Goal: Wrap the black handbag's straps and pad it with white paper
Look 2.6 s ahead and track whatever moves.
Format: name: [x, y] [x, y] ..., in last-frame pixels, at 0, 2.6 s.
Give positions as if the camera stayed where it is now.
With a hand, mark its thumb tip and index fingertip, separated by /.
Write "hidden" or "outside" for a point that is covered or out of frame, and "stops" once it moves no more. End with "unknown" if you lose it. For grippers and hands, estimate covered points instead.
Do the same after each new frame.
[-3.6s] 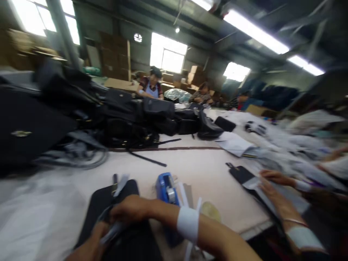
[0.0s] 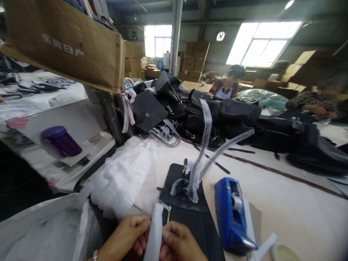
white paper strip: [155, 232] [166, 230]
left hand: [156, 217]/[156, 237] [168, 232]/[170, 233]
right hand: [164, 229]/[161, 237] [165, 234]/[169, 231]

